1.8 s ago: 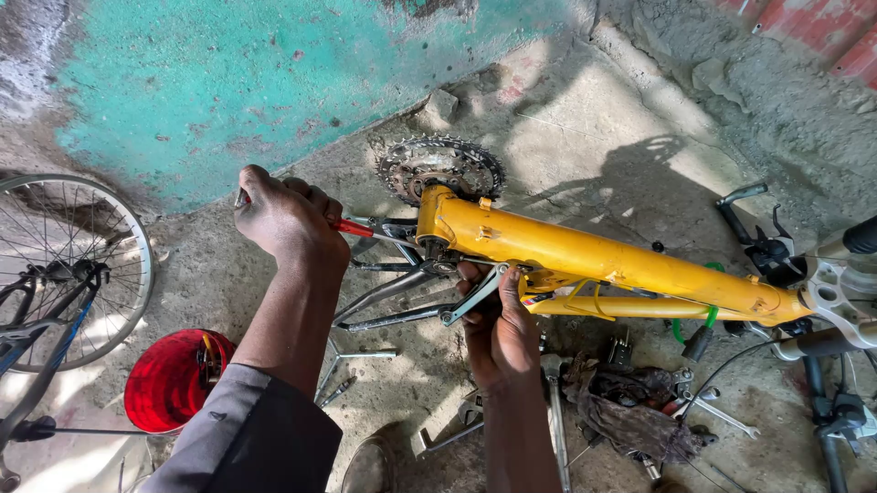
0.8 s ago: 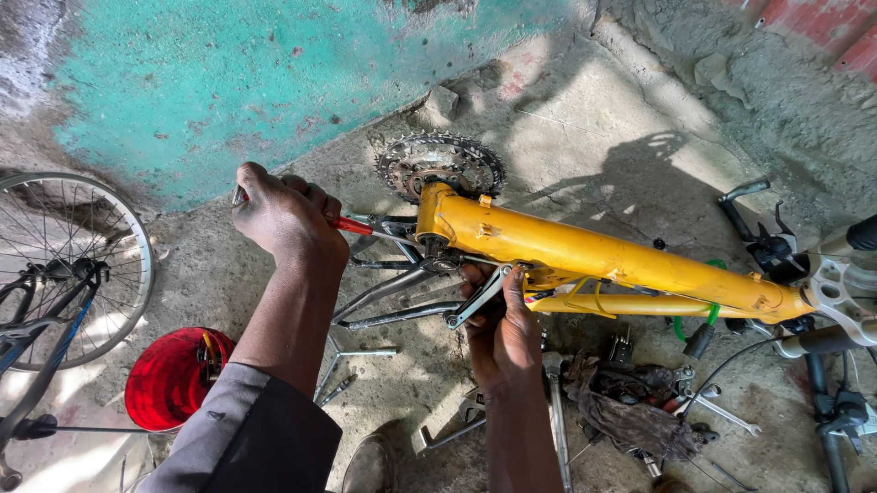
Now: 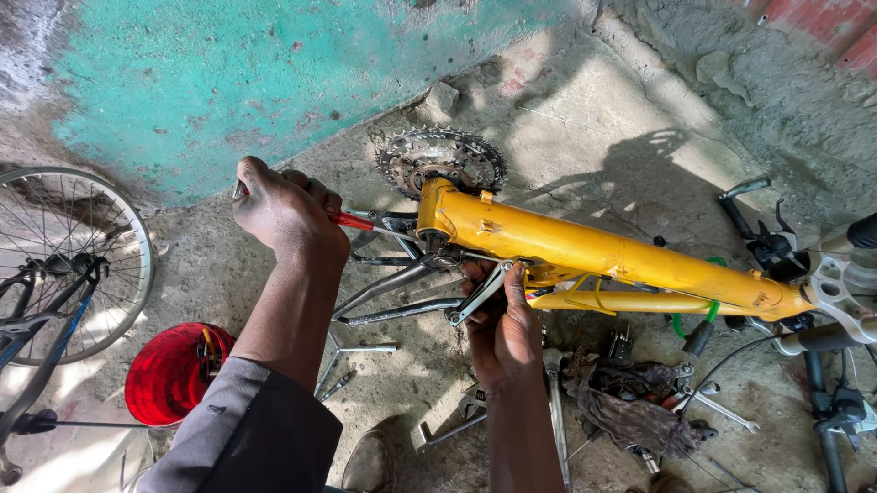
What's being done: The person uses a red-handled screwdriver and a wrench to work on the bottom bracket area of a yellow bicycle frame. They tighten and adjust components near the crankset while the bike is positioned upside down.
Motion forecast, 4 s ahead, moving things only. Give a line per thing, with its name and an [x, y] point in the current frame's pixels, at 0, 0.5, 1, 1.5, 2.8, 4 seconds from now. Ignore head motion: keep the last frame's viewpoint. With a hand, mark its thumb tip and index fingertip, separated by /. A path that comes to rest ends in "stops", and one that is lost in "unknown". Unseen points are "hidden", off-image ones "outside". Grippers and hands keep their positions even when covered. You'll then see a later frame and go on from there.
right hand: [522, 266]/[483, 261] [524, 268]/[479, 262] [503, 264]/[460, 273] [458, 281]/[468, 278] [525, 278]/[485, 276] [519, 272]/[483, 257]

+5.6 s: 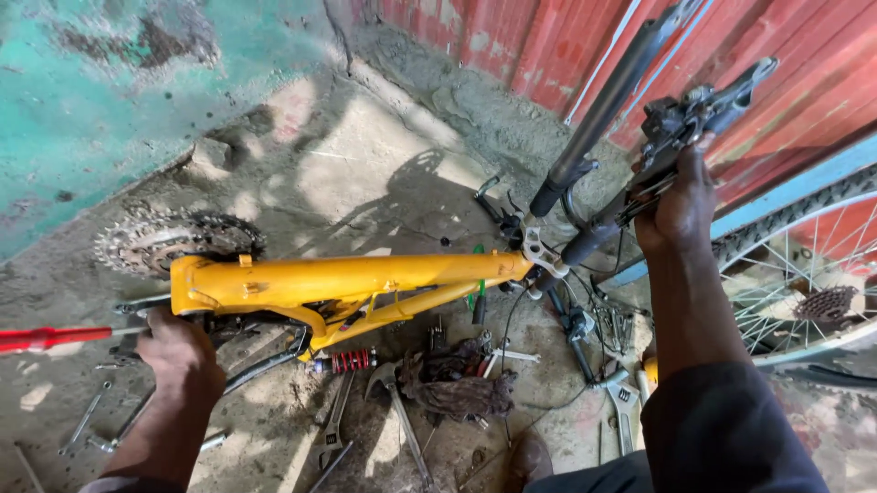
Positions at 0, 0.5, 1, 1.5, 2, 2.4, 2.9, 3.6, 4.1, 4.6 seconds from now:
red-handled screwdriver: [62, 336] [119, 290] [156, 258] [135, 272] [80, 256] [169, 268] [126, 270] [147, 269] stops
folding hex wrench set: [650, 189] [704, 206] [557, 285] [415, 362] [473, 350] [469, 345] [358, 348] [337, 338] [326, 368] [311, 422]
yellow bicycle frame: [349, 282] [407, 266] [419, 267] [417, 275] [402, 252] [421, 274] [409, 278] [419, 266] stops
left hand: [186, 331]/[190, 313] [231, 280]/[239, 288] [246, 246]/[255, 278] [233, 264]/[255, 288] [216, 233]/[249, 254] [137, 225]/[168, 254] [5, 236]/[69, 253] [106, 236]/[100, 271] [97, 237]/[91, 269] [102, 238]/[92, 270]
right hand: [695, 138]/[669, 149] [764, 159]/[725, 159] [733, 218]/[702, 246] [414, 368]/[420, 359] [469, 362]/[459, 345] [461, 358]/[460, 339] [358, 345]/[358, 363] [320, 295]/[322, 302] [336, 306]/[315, 320] [310, 382]/[307, 370]

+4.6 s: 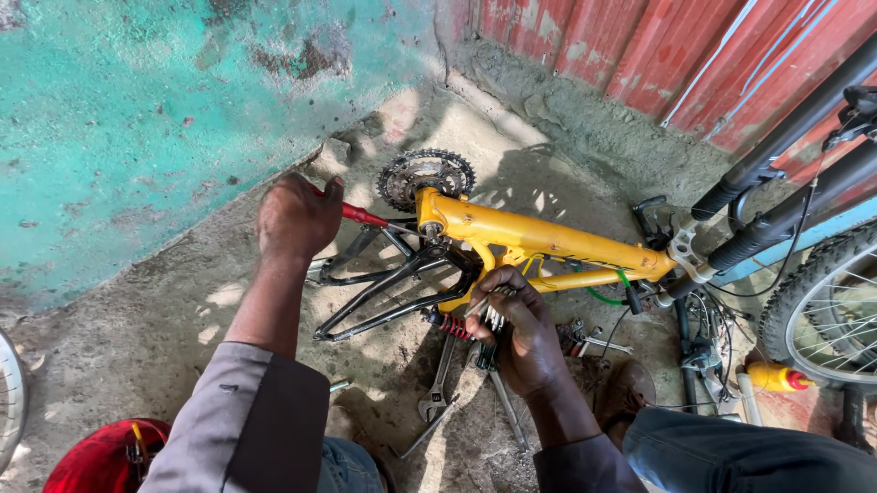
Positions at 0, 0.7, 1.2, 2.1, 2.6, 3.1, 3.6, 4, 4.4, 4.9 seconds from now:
folding hex wrench set: [489, 326] [487, 299] [489, 289] [492, 289] [494, 260] [480, 273] [460, 269] [461, 263] [449, 293] [470, 290]
left hand: [336, 182]/[323, 208] [344, 186]/[323, 206] [344, 185]/[319, 202] [342, 187]/[319, 200] [342, 185]/[318, 200] [338, 185]/[315, 199] [337, 189]/[313, 201] [335, 185]/[312, 193] [336, 186]/[314, 196] [328, 192]/[311, 202]
right hand: [490, 294]/[485, 287] [473, 259]/[478, 263] [467, 244]/[475, 249] [468, 245]/[472, 250] [481, 236]/[478, 242] [473, 237]/[459, 248] [453, 262]/[453, 261] [444, 261]/[449, 255] [442, 287]/[443, 288] [499, 262]/[468, 268]

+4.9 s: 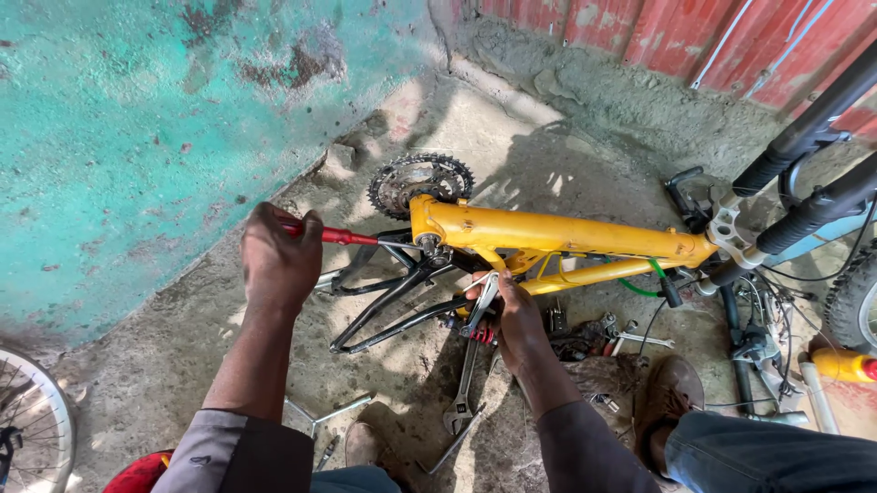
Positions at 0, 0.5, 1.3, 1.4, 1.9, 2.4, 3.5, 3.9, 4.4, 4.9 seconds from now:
red-handled screwdriver: [343, 237] [341, 260] [342, 250] [342, 249] [343, 249] [342, 249] [341, 247] [341, 247] [343, 254] [339, 254]
folding hex wrench set: [481, 303] [486, 309] [468, 274] [467, 273] [480, 273] [475, 278] [486, 278] [482, 273] [474, 274] [437, 302]
left hand: [313, 217]/[298, 229] [318, 250]/[308, 277] [313, 235]/[299, 256] [313, 235]/[300, 257] [316, 233]/[300, 255] [314, 235]/[299, 254] [314, 232]/[299, 254] [315, 236]/[301, 256] stops
right hand: [510, 271]/[478, 278] [510, 281]/[484, 285] [498, 254]/[474, 256] [498, 253]/[474, 256] [501, 242]/[468, 254] [468, 260]/[461, 264] [493, 237]/[464, 256] [491, 238]/[460, 256] [463, 264]/[460, 263] [431, 303]/[437, 303]

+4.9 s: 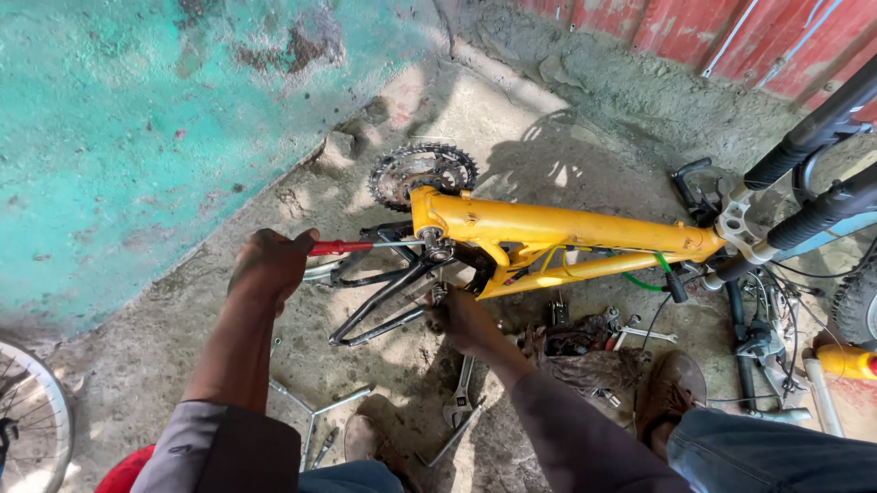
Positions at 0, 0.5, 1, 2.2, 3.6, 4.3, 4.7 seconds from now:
folding hex wrench set: [438, 296] [489, 308] [478, 277] [478, 275] [470, 263] [485, 273] [486, 268]
right hand: [433, 297]/[438, 297] [480, 306]/[481, 280] [503, 251]/[482, 246] [502, 247]/[479, 244] [498, 241]/[468, 251] stops

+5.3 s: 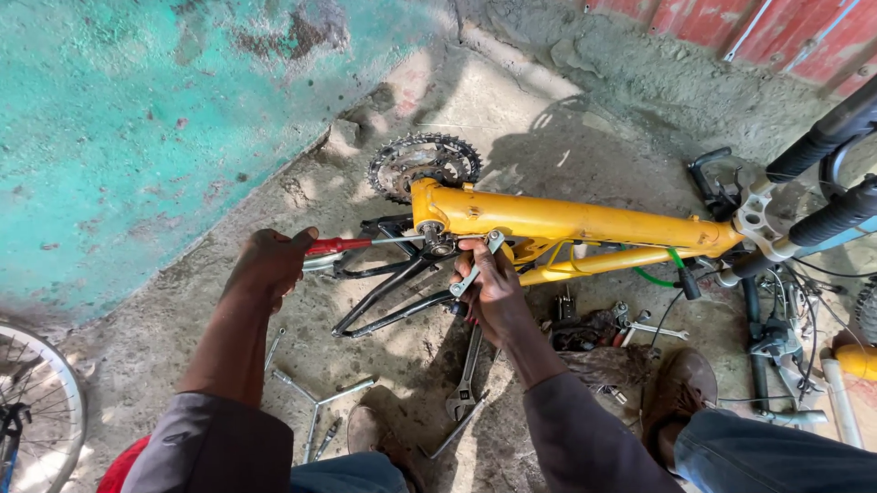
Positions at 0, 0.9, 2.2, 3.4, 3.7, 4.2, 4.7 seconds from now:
folding hex wrench set: [476, 264] [474, 263] [494, 255] [493, 281] [480, 271] stops
right hand: [483, 246]/[462, 250] [478, 253]/[464, 255] [478, 247]/[521, 238] [517, 257]/[497, 250] [505, 250]/[485, 247] [500, 251]/[481, 246] [505, 229]/[475, 241]

